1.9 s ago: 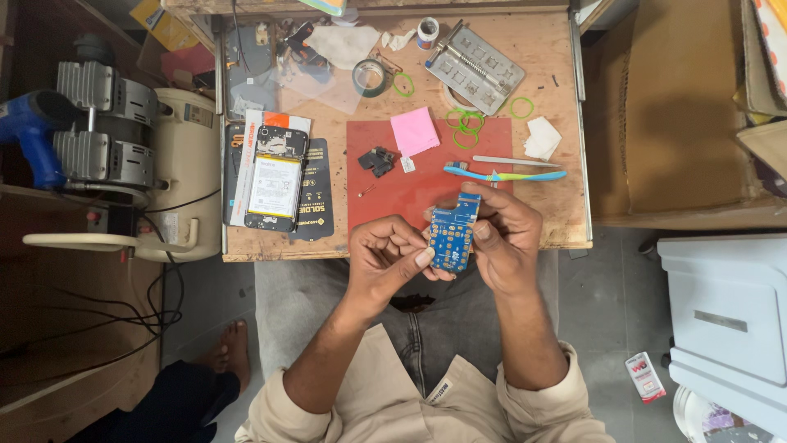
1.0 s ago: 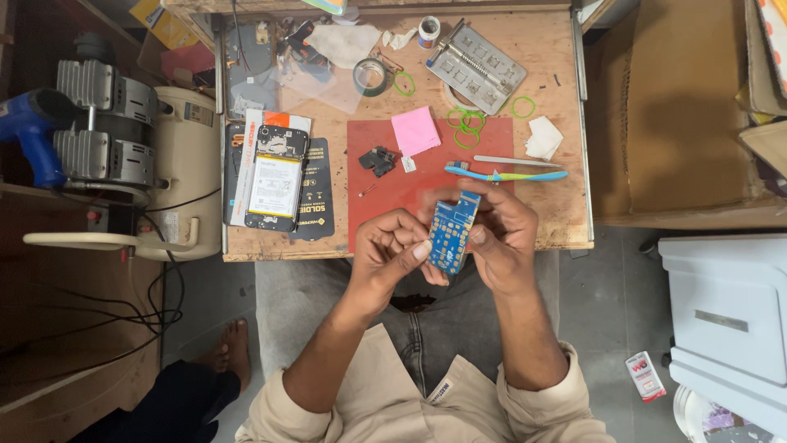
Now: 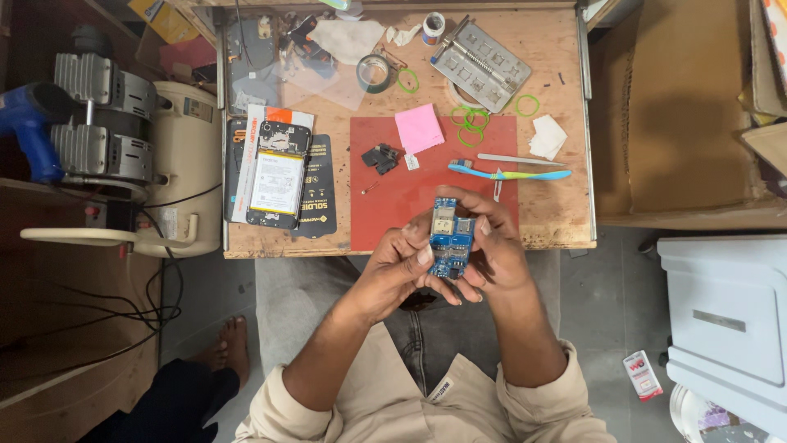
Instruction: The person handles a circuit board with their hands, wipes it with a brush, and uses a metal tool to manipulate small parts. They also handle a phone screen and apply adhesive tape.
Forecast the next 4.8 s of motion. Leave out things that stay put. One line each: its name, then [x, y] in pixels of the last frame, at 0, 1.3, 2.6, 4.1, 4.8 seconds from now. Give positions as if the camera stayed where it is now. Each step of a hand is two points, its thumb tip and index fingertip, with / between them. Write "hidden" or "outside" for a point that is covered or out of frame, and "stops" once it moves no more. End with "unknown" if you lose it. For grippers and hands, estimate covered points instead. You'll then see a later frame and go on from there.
blue circuit board: [450, 237] [417, 223] [410, 218] [416, 190] [419, 193]
left hand: [428, 247]/[461, 248] [412, 244]/[444, 214] [394, 240]/[433, 213] [395, 204]/[423, 181] [401, 202]/[431, 192]
right hand: [484, 221]/[441, 191] [483, 211]/[474, 212] [489, 197]/[465, 203] [434, 172]/[413, 150] [439, 173]/[416, 148]

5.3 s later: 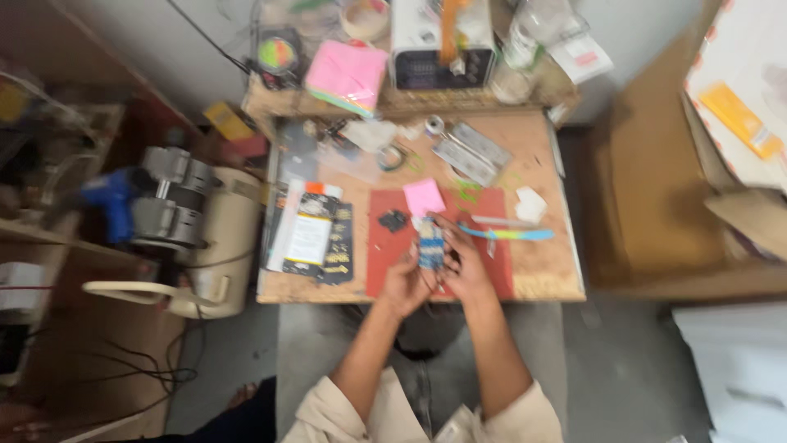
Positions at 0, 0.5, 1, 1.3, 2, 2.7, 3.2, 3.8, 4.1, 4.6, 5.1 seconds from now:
blue circuit board: [429, 244] [431, 244] [398, 232] [398, 231] [400, 232] [413, 252] [416, 249] [411, 249] [412, 248] [410, 252] [408, 255]
blue and green toothbrush: [504, 234] [504, 234] [482, 227] [468, 233] [448, 238] [455, 240] [446, 248] [435, 250] [442, 248] [458, 220] [449, 232]
left hand: [414, 247]/[438, 239] [416, 250]/[440, 240] [387, 241]/[413, 226] [389, 242]/[413, 227] [393, 243]/[415, 232] [398, 243]/[417, 249] [401, 243]/[418, 248] [398, 241]/[418, 244] [396, 246]/[421, 249] [394, 257]/[423, 255] [394, 260]/[423, 254]
right hand: [448, 234]/[432, 217] [449, 229]/[431, 214] [489, 231]/[486, 222] [476, 232]/[469, 222] [455, 236]/[442, 231] [458, 240]/[445, 234] [460, 245]/[441, 242] [453, 242]/[434, 239] [456, 242]/[440, 239] [465, 225]/[459, 212] [457, 234]/[449, 222]

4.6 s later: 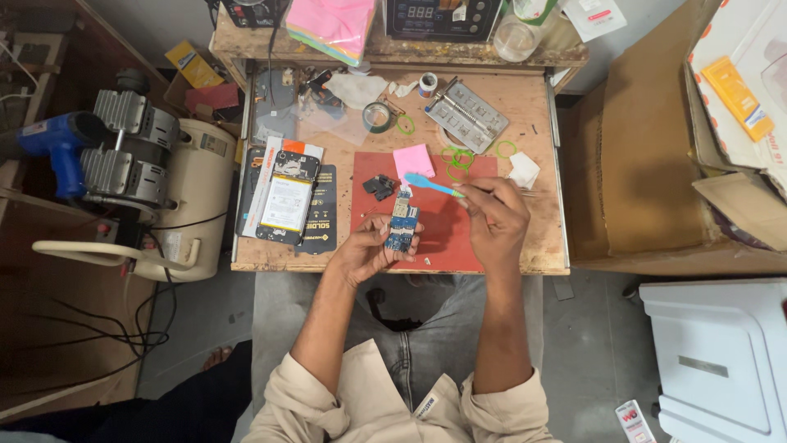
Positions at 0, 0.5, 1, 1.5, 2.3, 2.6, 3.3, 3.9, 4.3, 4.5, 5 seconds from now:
blue circuit board: [402, 225] [399, 228] [400, 224] [396, 216] [391, 211] [391, 214] [394, 224] [400, 230] [401, 236] stops
blue and green toothbrush: [454, 192] [443, 205] [434, 203] [450, 198] [463, 200] [453, 200] [454, 201] [441, 214] stops
left hand: [385, 230]/[415, 228] [384, 234]/[415, 227] [386, 230]/[413, 222] [383, 229]/[409, 214] [382, 228]/[406, 211] [381, 228]/[407, 215] [378, 228]/[405, 218] [379, 234]/[412, 235] [380, 237]/[414, 239] [381, 235]/[414, 237] [379, 235]/[409, 229]
right hand: [463, 198]/[457, 184] [453, 207]/[445, 194] [440, 208]/[435, 194] [451, 202]/[450, 189] [459, 203]/[461, 192] [450, 203]/[451, 189] [452, 200]/[451, 189] [447, 218]/[439, 206] [451, 210]/[443, 201] [449, 214]/[441, 204] [447, 215]/[444, 202]

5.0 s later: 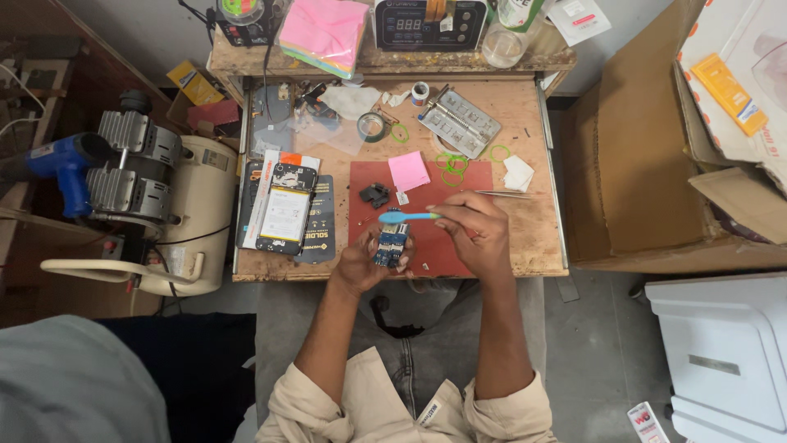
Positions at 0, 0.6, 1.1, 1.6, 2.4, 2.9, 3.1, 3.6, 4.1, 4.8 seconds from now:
blue circuit board: [391, 242] [392, 244] [391, 242] [389, 240] [400, 236] [403, 236] [400, 232] [395, 228] [387, 223] [365, 204]
blue and green toothbrush: [432, 215] [436, 213] [437, 215] [437, 222] [434, 236] [426, 240] [425, 240] [466, 223] [420, 218] [490, 185]
left hand: [370, 241]/[400, 235] [372, 243]/[398, 237] [369, 245]/[400, 240] [369, 241]/[400, 232] [388, 246]/[415, 239] [394, 242]/[418, 239] [390, 240]/[414, 234] [386, 235]/[405, 203] [398, 225]/[398, 200] [376, 210]/[368, 186]
right hand: [436, 220]/[431, 207] [437, 219]/[436, 204] [440, 220]/[440, 205] [439, 227]/[435, 213] [413, 234]/[412, 217] [411, 226]/[412, 217] [407, 226]/[412, 218] [448, 208]/[449, 197] [420, 223]/[415, 204] [487, 196]/[487, 178]

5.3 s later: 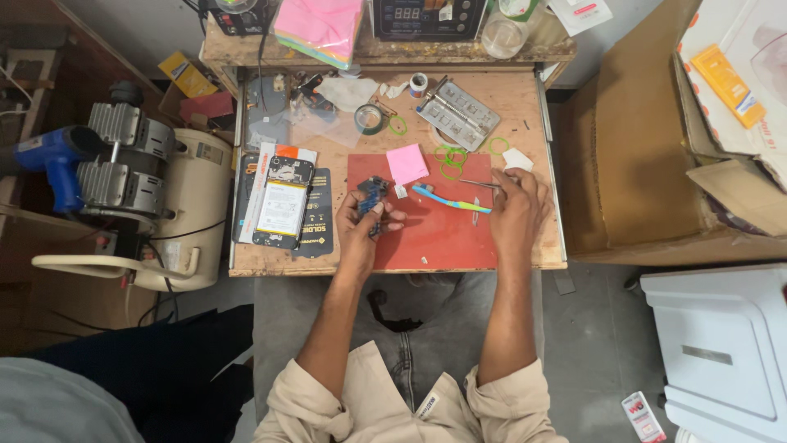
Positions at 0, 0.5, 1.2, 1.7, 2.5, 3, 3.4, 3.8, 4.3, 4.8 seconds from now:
blue circuit board: [370, 210] [388, 217] [357, 205] [358, 207] [374, 203] [370, 206] [369, 210] [378, 223] [381, 226] [386, 229]
metal tweezers: [487, 185] [516, 172] [385, 228] [380, 232] [450, 270] [448, 330] [450, 346] [464, 358] [483, 359] [466, 345]
left hand: [379, 202]/[376, 201] [371, 203]/[391, 179] [335, 209]/[350, 176] [340, 212]/[352, 180] [357, 204]/[368, 176] [353, 203]/[366, 176] [356, 207]/[369, 178] [370, 217]/[380, 194] [373, 221]/[381, 196] [374, 221]/[390, 200]
right hand: [494, 191]/[491, 172] [502, 174]/[512, 171] [378, 222]/[390, 223] [377, 224]/[389, 224] [441, 225]/[433, 215] [457, 220]/[441, 207] [461, 216]/[449, 215] [462, 220]/[447, 215] [457, 223]/[437, 221] [455, 237]/[444, 227]

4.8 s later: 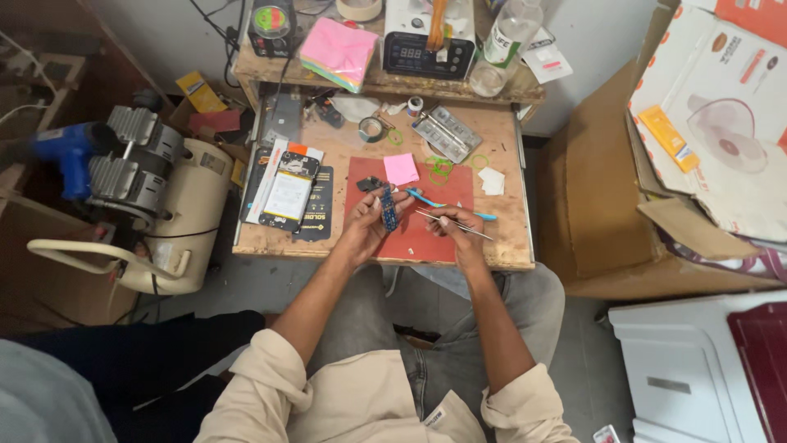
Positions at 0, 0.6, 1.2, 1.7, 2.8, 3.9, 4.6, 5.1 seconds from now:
metal tweezers: [455, 225] [455, 224] [410, 232] [405, 232] [412, 234] [414, 241] stops
left hand: [379, 199]/[392, 188] [378, 200]/[394, 189] [345, 193]/[392, 188] stops
right hand: [443, 219]/[434, 213] [436, 215]/[431, 212] [395, 219]/[401, 214] [388, 223]/[393, 217] [395, 225]/[401, 219] [399, 229]/[404, 225] stops

